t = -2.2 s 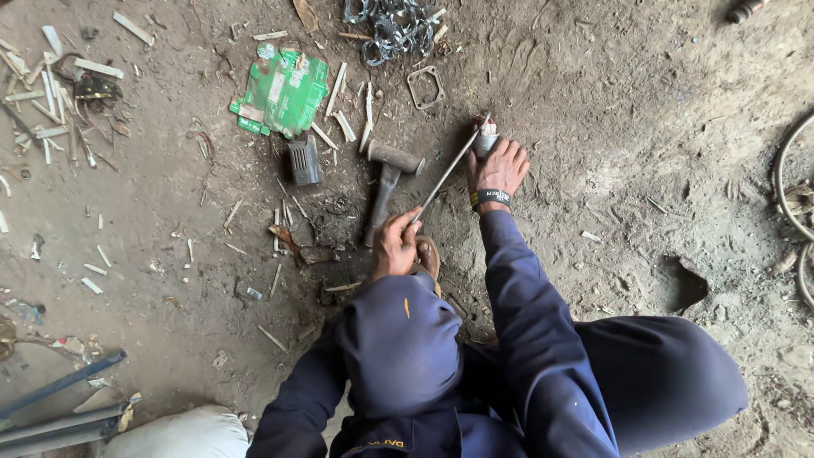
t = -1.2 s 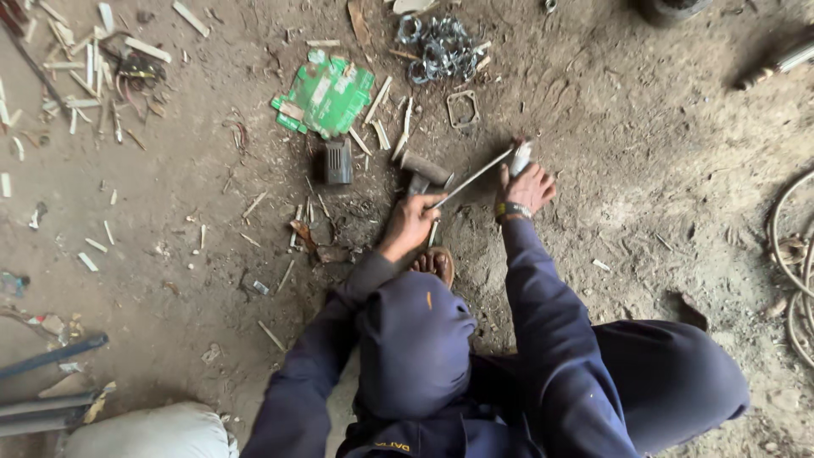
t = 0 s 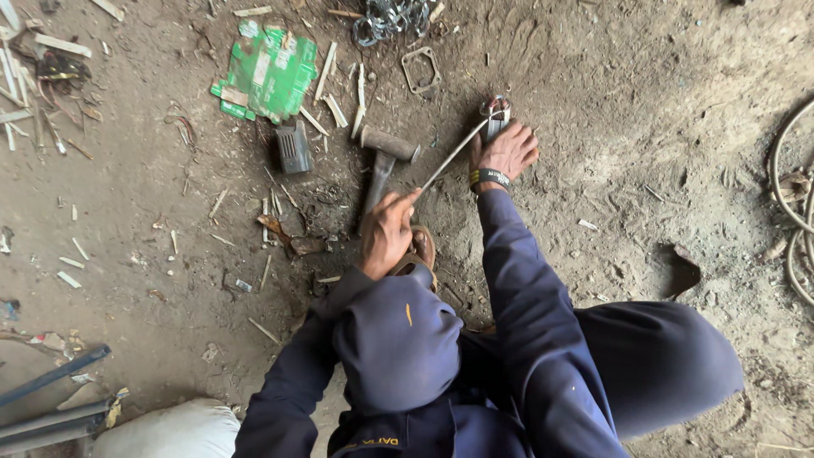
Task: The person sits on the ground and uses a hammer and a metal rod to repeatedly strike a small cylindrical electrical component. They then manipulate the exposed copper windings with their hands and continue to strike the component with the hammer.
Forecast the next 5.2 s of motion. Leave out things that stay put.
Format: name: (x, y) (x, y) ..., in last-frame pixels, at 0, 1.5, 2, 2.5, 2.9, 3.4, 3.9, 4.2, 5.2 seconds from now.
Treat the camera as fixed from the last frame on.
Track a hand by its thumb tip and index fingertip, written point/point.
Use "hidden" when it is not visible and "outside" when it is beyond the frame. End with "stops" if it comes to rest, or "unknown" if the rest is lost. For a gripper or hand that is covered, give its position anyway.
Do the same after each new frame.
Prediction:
small cylindrical motor stator with copper windings: (497, 120) (487, 122) (485, 121) (484, 112) (488, 121) (491, 135) (494, 140) stops
long thin metal rod: (446, 163) (442, 164) (450, 156) (430, 157) (422, 174) stops
short heavy hammer: (383, 167) (383, 167) (383, 167) (383, 167) (383, 167) (382, 162) (384, 156) (394, 163) (480, 134)
left hand: (409, 210)/(417, 186) (409, 216)/(414, 196) (422, 211)/(424, 192) (410, 195)/(412, 174) (402, 209)/(401, 191) (393, 163)/(368, 134) (398, 161)/(367, 144) (396, 173)/(387, 151) (470, 136)/(462, 121)
right hand: (472, 127)/(519, 116) (464, 136)/(508, 113) (459, 129)/(502, 117) (463, 126)/(508, 104) (469, 143)/(513, 116) (474, 157)/(493, 124) (488, 152)/(511, 128) (479, 164)/(508, 141) (477, 155)/(506, 138)

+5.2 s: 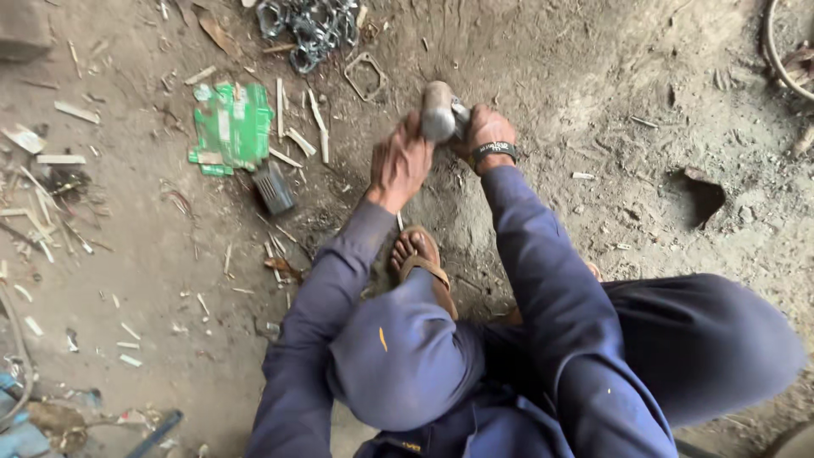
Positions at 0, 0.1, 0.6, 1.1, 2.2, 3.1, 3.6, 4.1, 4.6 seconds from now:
small cylindrical motor stator with copper windings: (462, 121) (466, 121) (463, 129) (540, 4) (549, 103) (548, 100) (552, 109) (546, 111) (496, 73)
short heavy hammer: (432, 121) (442, 128) (395, 139) (340, 165) (340, 165) (337, 162) (345, 158) (351, 152) (354, 148)
small shiny metal end bracket: hidden hidden (436, 117) (435, 118) (304, 36) hidden hidden hidden hidden
left hand: (431, 125)/(419, 112) (437, 124)/(424, 117) (405, 139)/(397, 143) (412, 127)/(400, 94) (331, 51)/(313, 46) (344, 188)/(335, 173) (349, 191)/(339, 176) (347, 192)/(343, 180) (348, 192)/(344, 181)
right hand: (446, 140)/(470, 115) (445, 134)/(468, 113) (447, 152)/(475, 114) (520, 31)/outside (534, 138)/(538, 115) (540, 127)/(547, 105) (540, 134)/(539, 120) (543, 128)/(543, 107) (507, 96)/(498, 57)

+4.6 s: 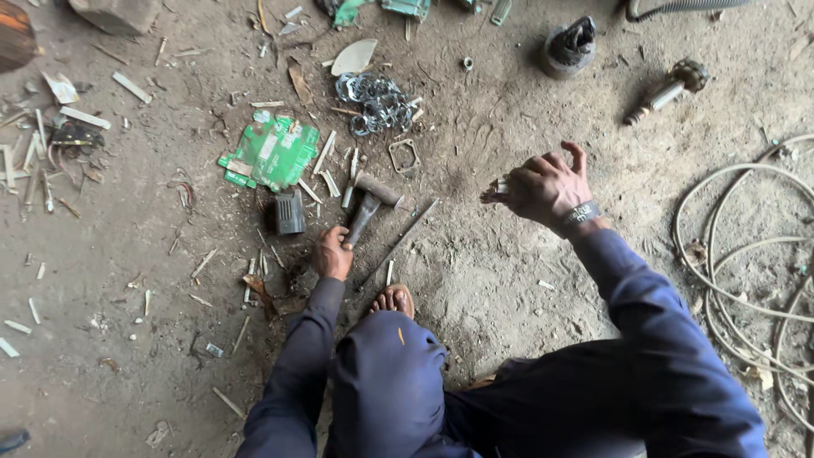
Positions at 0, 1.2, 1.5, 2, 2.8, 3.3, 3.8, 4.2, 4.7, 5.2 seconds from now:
small cylindrical motor stator with copper windings: (506, 191) (555, 181) (575, 169) (565, 206) (554, 199) (541, 206) (550, 197) (544, 194) (528, 226) (508, 243)
short heavy hammer: (368, 207) (399, 230) stops
left hand: (345, 242)/(345, 232) (554, 207)/(556, 147) (561, 223)/(549, 154) (562, 238)/(568, 165) (562, 218)/(550, 134) (549, 240)/(570, 168) (536, 213)/(543, 175) (518, 188)/(519, 166) (500, 209)/(491, 202) (483, 238)/(481, 229)
right hand: (510, 209)/(511, 181) (538, 211)/(535, 166) (606, 189)/(549, 143) (557, 248)/(531, 174) (529, 231)/(535, 179) (517, 225)/(546, 179) (537, 199)/(569, 171) (538, 197)/(559, 176) (525, 229)/(526, 206) (502, 260)/(502, 222)

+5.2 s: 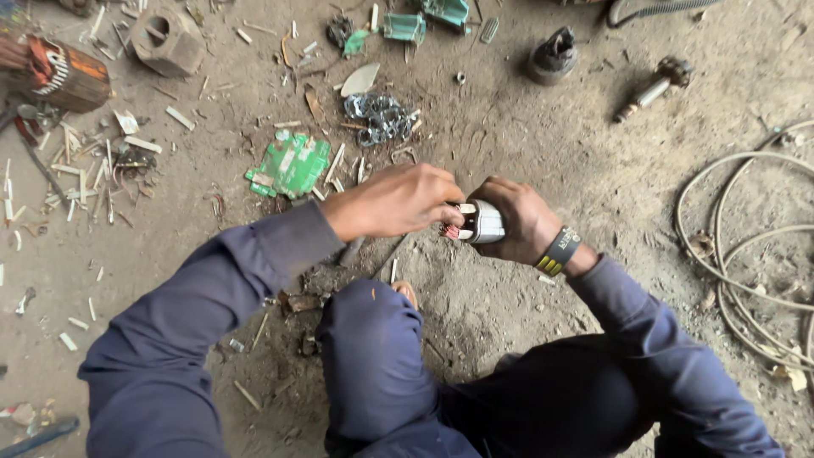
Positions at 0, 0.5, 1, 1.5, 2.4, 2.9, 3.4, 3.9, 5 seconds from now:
small cylindrical motor stator with copper windings: (480, 221) (477, 204) (479, 196) (474, 191) (479, 190) (478, 190) (488, 184) (501, 171) (492, 188)
left hand: (453, 215)/(453, 208) (447, 222)/(451, 204) (451, 201)/(449, 185) (460, 188)/(433, 187) (456, 185)/(444, 184) (456, 188)/(440, 177) (471, 188)/(445, 189) (454, 183)/(444, 163) (474, 172)/(484, 158)
right hand: (479, 240)/(475, 203) (463, 229)/(478, 184) (459, 223)/(485, 183) (457, 215)/(485, 180) (463, 211)/(485, 181) (465, 209)/(487, 186) (474, 201)/(499, 179) (478, 186)/(514, 152) (471, 198)/(485, 163)

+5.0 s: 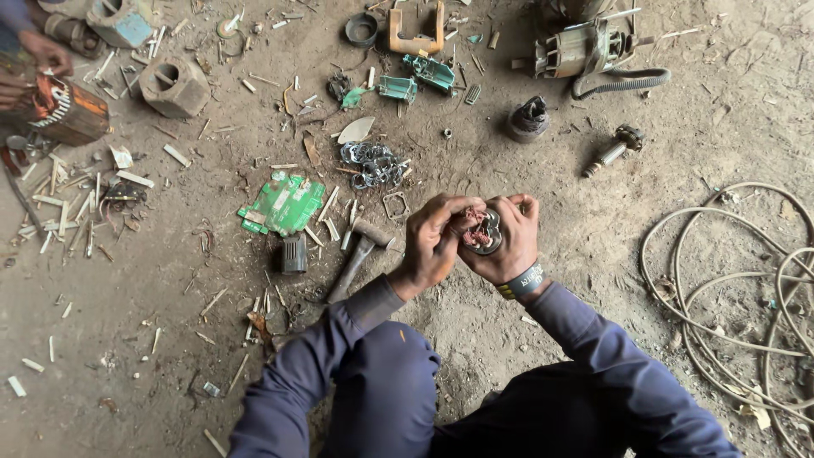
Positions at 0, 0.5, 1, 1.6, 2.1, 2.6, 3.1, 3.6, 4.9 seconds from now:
small cylindrical motor stator with copper windings: (482, 230) (463, 221) (485, 229) (487, 226) (490, 221) (496, 227) (492, 212) (494, 211) (485, 218)
left hand: (468, 215)/(476, 204) (447, 203)/(454, 189) (470, 244)/(477, 220) (473, 224)/(467, 227) (477, 220)/(464, 230) (483, 237)/(484, 220) (483, 223)/(477, 212) (486, 220)/(476, 212) (473, 230)/(467, 219)
right hand: (463, 239)/(475, 209) (448, 239)/(456, 212) (475, 238)/(491, 212) (484, 227)/(499, 213) (497, 228)/(506, 220) (476, 240)/(500, 225) (473, 223)/(497, 203) (478, 223)/(502, 209) (476, 231)/(500, 216)

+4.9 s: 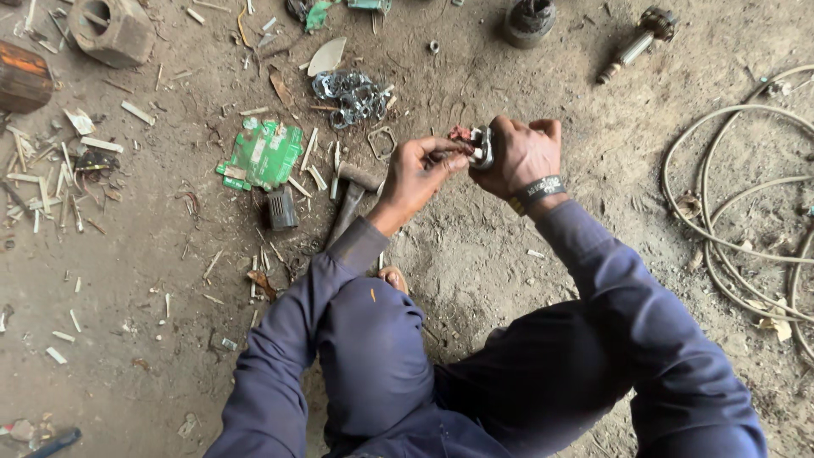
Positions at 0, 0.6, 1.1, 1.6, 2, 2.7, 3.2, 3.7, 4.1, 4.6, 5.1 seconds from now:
small cylindrical motor stator with copper windings: (478, 146) (473, 141) (483, 155) (457, 178) (460, 172) (473, 193) (470, 166) (469, 148) (463, 136) (463, 133) (486, 149)
left hand: (464, 163)/(457, 151) (462, 153)/(453, 153) (444, 145)/(442, 118) (424, 158)/(425, 165) (438, 147)/(439, 157) (454, 178)/(451, 174) (455, 160)/(450, 148) (452, 128)/(455, 120) (429, 107)/(445, 109) (432, 100)/(446, 107) (463, 178)/(462, 117)
right hand: (468, 163)/(495, 142) (452, 155)/(485, 140) (467, 176)/(474, 144) (458, 189)/(469, 165) (458, 175)/(477, 165) (467, 212)/(466, 188) (454, 189)/(463, 159) (445, 167)/(463, 140) (444, 153)/(464, 126) (447, 156)/(463, 129) (465, 183)/(462, 141)

